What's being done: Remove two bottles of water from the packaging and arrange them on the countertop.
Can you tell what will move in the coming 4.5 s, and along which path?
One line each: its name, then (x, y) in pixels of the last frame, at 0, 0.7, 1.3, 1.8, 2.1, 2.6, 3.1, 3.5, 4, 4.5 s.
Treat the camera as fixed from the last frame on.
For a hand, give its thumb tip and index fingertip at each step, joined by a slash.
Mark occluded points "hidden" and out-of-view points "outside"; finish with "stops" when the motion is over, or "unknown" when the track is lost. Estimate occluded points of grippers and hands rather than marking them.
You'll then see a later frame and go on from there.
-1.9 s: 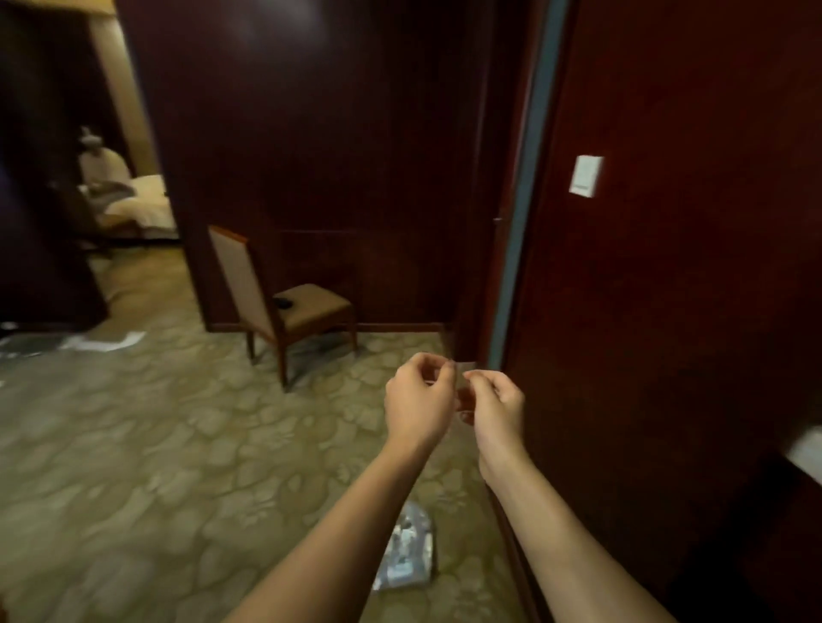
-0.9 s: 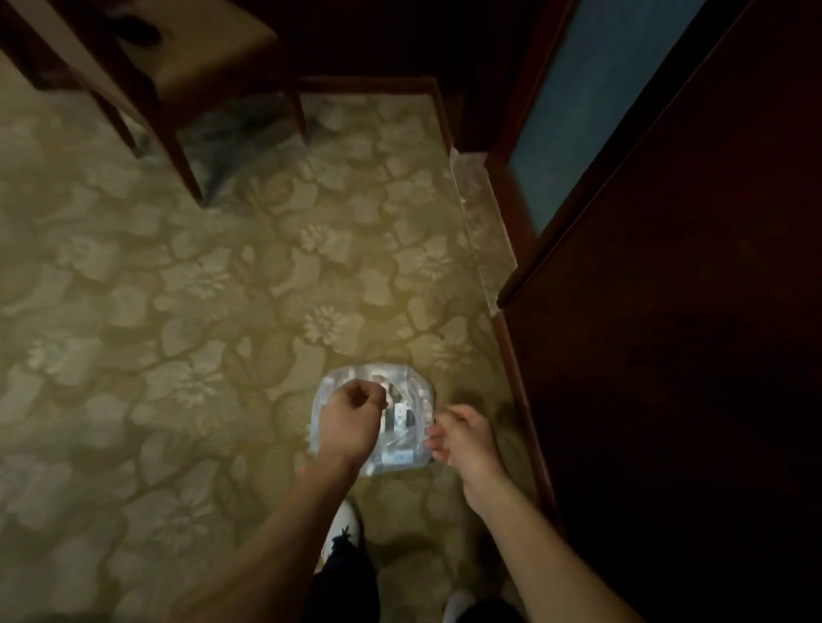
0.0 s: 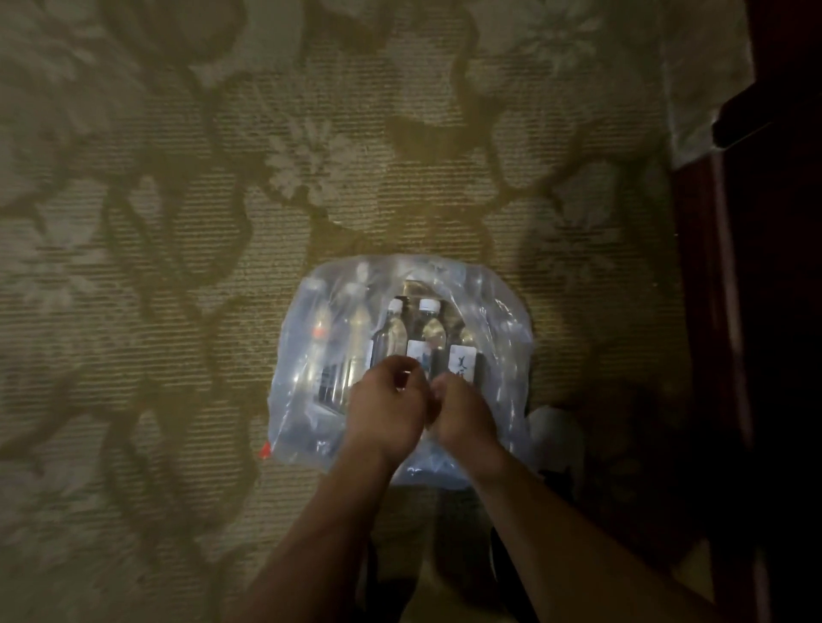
clear water bottle with white cap: (425, 340) (423, 357) (380, 337) (367, 325) (366, 329) (371, 367) hidden hidden hidden hidden
clear water bottle with white cap: (390, 337) (390, 337) (395, 349) (400, 360) (402, 367) (442, 371) outside hidden hidden hidden
left hand: (419, 364)/(429, 360) (394, 329)/(391, 314) (418, 338)/(392, 337) (394, 318)/(374, 327) (392, 306)/(381, 332) (379, 300)/(402, 360) unknown
right hand: (422, 396)/(423, 400) (413, 321)/(436, 314) (404, 280)/(389, 313) (377, 360)/(398, 346) (369, 365)/(400, 350) (433, 362)/(424, 357) unknown

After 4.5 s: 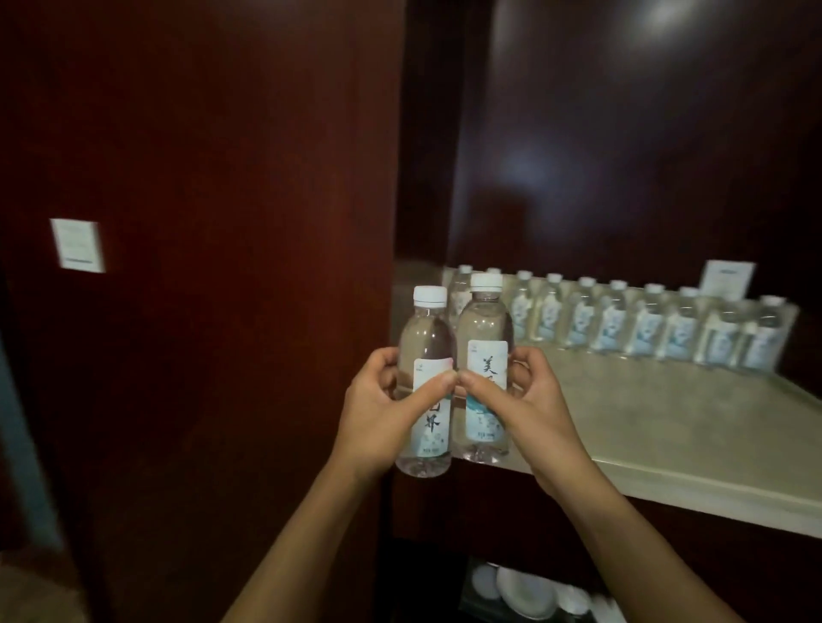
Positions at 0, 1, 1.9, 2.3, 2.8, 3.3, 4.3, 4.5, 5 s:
clear water bottle with white cap: (426, 383) (569, 355) (492, 320) (482, 313) (479, 310) stops
clear water bottle with white cap: (484, 369) (593, 356) (518, 321) (509, 315) stops
left hand: (453, 384)/(423, 357) (576, 354)/(559, 337) (506, 341)/(483, 313) (496, 339)/(471, 321) (491, 334)/(470, 323) (480, 333)/(466, 324) stops
right hand: (462, 378)/(489, 351) (574, 363)/(583, 340) (502, 332)/(516, 315) (494, 337)/(508, 327) (493, 338)/(507, 336) stops

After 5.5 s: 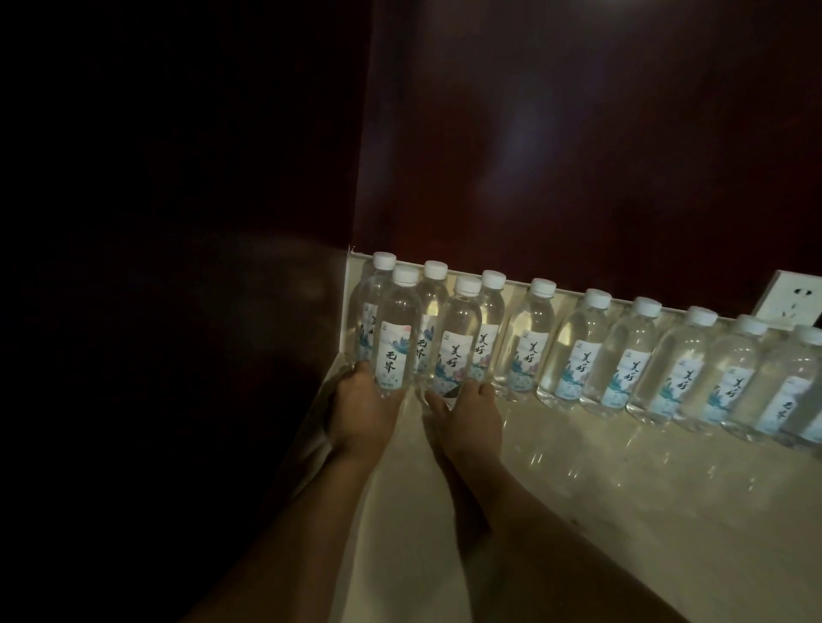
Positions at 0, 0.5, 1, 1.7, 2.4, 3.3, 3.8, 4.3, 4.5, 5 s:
clear water bottle with white cap: (396, 337) (396, 337) (396, 340) (410, 387) hidden hidden hidden hidden hidden hidden
clear water bottle with white cap: (455, 343) (456, 341) (456, 342) (489, 398) hidden hidden hidden hidden hidden hidden
left hand: (410, 387)/(386, 378) (404, 385)/(383, 378) (411, 380)/(378, 373) (431, 524)/(404, 496) unknown
right hand: (428, 390)/(458, 385) (429, 395)/(459, 386) (431, 398)/(455, 390) (463, 501)/(477, 481) unknown

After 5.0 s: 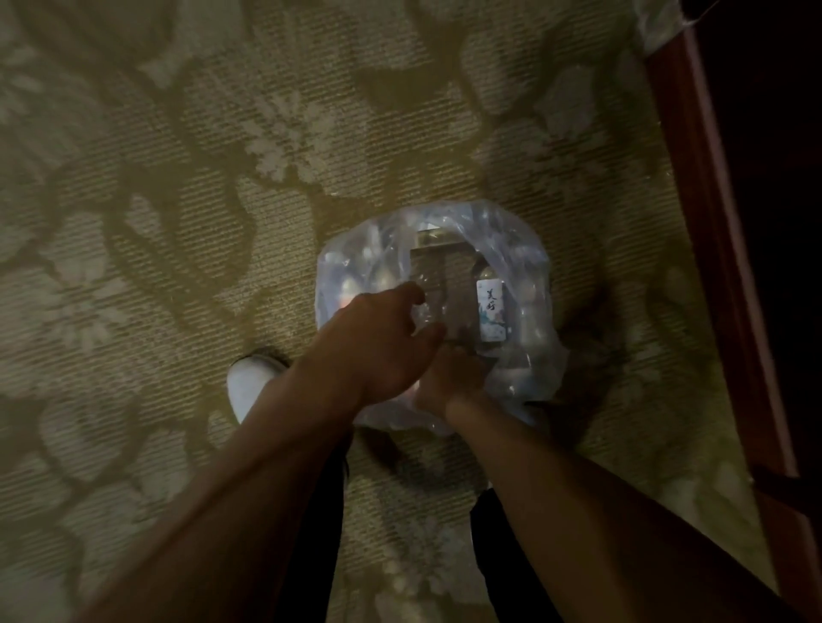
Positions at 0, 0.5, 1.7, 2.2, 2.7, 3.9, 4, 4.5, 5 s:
clear water bottle with white cap: hidden (461, 343) (407, 338) (401, 339) (432, 320) hidden hidden hidden hidden
left hand: (446, 317)/(431, 290) (471, 403)/(443, 294) (449, 343)/(408, 307) (441, 346)/(401, 311) (470, 271)/(453, 294) unknown
right hand: (413, 385)/(425, 347) (454, 342)/(511, 344) (483, 374)/(499, 361) (481, 383)/(499, 365) (466, 266)/(466, 288) unknown

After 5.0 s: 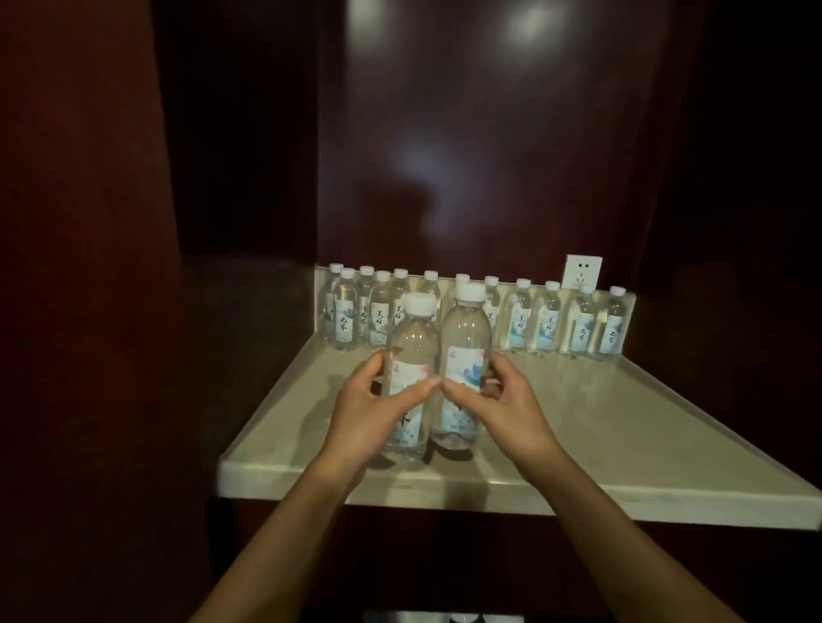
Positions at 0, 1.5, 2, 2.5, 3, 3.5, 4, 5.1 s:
clear water bottle with white cap: (411, 379) (416, 327) (415, 318) stops
clear water bottle with white cap: (462, 369) (445, 324) (444, 315) stops
left hand: (434, 382)/(420, 355) (431, 356)/(410, 344) (424, 341)/(401, 333) stops
right hand: (445, 386)/(457, 354) (426, 350)/(445, 342) (433, 342)/(447, 340) (433, 337)/(450, 336) (436, 343)/(451, 340) stops

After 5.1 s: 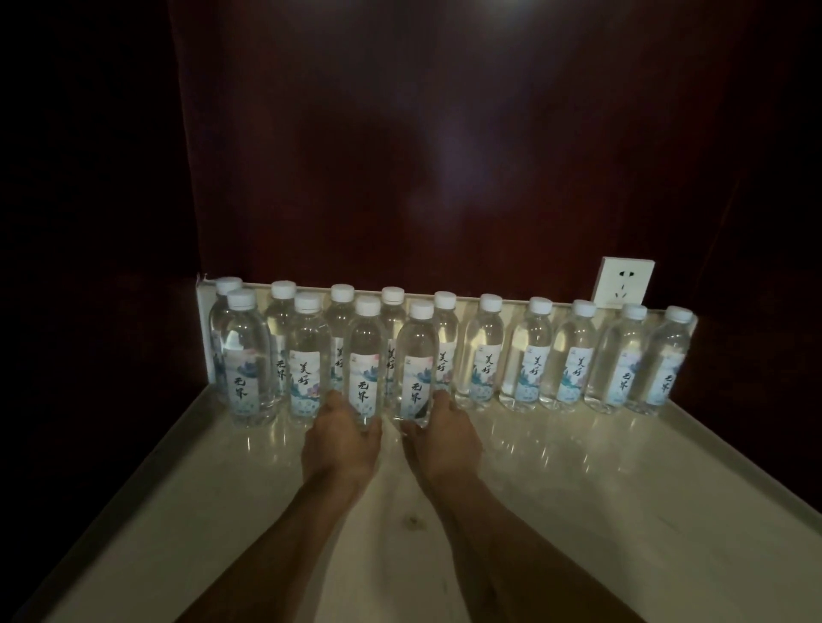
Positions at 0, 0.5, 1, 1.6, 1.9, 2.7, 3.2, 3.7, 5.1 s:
left hand: (378, 411)/(346, 400) (370, 413)/(349, 402) (310, 482)/(330, 479) outside unknown
right hand: (403, 417)/(426, 400) (409, 422)/(431, 403) (374, 459)/(382, 473) outside unknown

